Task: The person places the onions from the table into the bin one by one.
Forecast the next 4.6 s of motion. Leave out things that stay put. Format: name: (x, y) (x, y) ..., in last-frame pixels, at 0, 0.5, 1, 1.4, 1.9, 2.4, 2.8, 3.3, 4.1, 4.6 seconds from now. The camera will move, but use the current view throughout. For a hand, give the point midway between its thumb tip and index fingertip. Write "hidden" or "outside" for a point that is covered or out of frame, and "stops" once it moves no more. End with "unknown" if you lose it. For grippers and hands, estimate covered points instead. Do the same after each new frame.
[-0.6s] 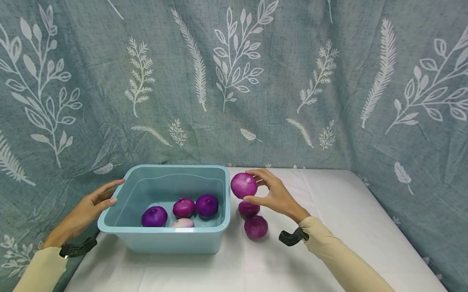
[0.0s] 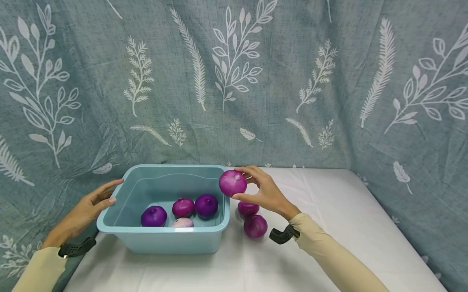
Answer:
red onion: (233, 183) (216, 193) (188, 227) stops
red onion: (255, 226) (255, 226) (255, 226) (255, 226) (255, 226) (255, 227) (255, 227) (259, 225) (260, 206) (253, 196)
right hand: (240, 182) (228, 188) (237, 191) (256, 204) (266, 220) (261, 222) (261, 222) (265, 221) (266, 203) (259, 195)

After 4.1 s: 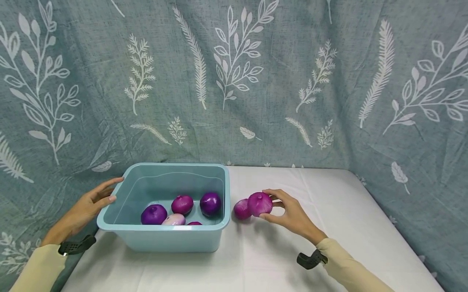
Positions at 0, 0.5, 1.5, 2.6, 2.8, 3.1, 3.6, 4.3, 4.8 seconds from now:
red onion: (260, 204) (253, 195) (240, 188) (216, 193) (203, 220) stops
right hand: (266, 202) (259, 194) (248, 186) (229, 189) (231, 190) (239, 189) (249, 195) (249, 205) (249, 206)

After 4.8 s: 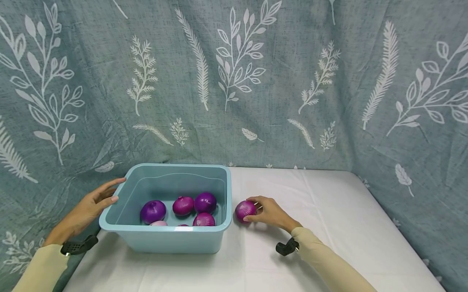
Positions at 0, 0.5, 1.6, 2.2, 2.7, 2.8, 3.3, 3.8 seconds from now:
red onion: (246, 211) (249, 206) (251, 196) (247, 193) (245, 189) (244, 189) (238, 186) (227, 189)
right hand: (251, 207) (254, 203) (257, 194) (254, 190) (252, 187) (252, 186) (246, 183) (235, 186)

